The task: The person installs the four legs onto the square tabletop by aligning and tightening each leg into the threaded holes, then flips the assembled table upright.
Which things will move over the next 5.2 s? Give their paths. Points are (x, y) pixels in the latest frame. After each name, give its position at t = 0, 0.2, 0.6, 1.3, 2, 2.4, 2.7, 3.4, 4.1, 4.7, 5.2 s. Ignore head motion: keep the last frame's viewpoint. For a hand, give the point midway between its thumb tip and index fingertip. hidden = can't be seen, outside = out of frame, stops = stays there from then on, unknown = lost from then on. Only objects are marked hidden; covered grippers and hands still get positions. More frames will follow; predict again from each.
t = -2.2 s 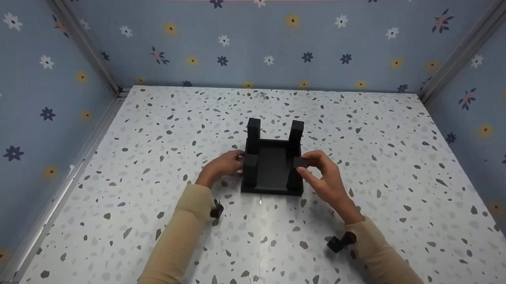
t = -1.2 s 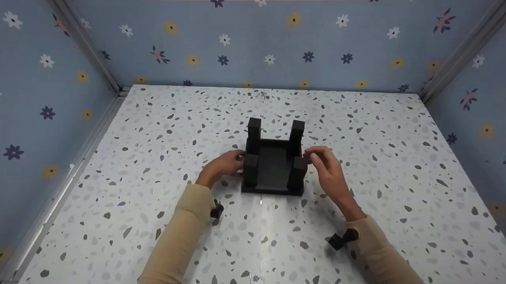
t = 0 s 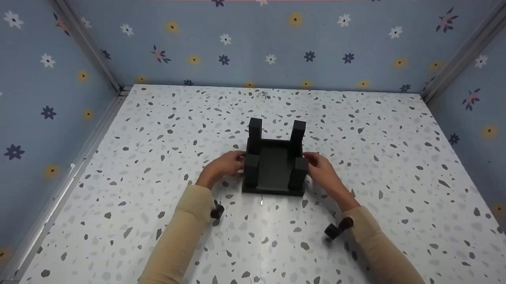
black square tabletop with legs: (274, 166) (274, 166) (274, 166) (275, 162) (278, 159) (282, 152) (285, 143) (289, 145) stops
black square table leg: (298, 174) (298, 174) (298, 174) (300, 177) (303, 187) (304, 191) (303, 189) (300, 172) hidden hidden hidden
left hand: (242, 156) (242, 156) (243, 156) (243, 150) (246, 149) (247, 144) (248, 137) (251, 133) (249, 138) stops
right hand: (297, 153) (296, 154) (293, 153) (297, 150) (299, 150) (303, 147) (309, 140) (316, 143) (315, 150) stops

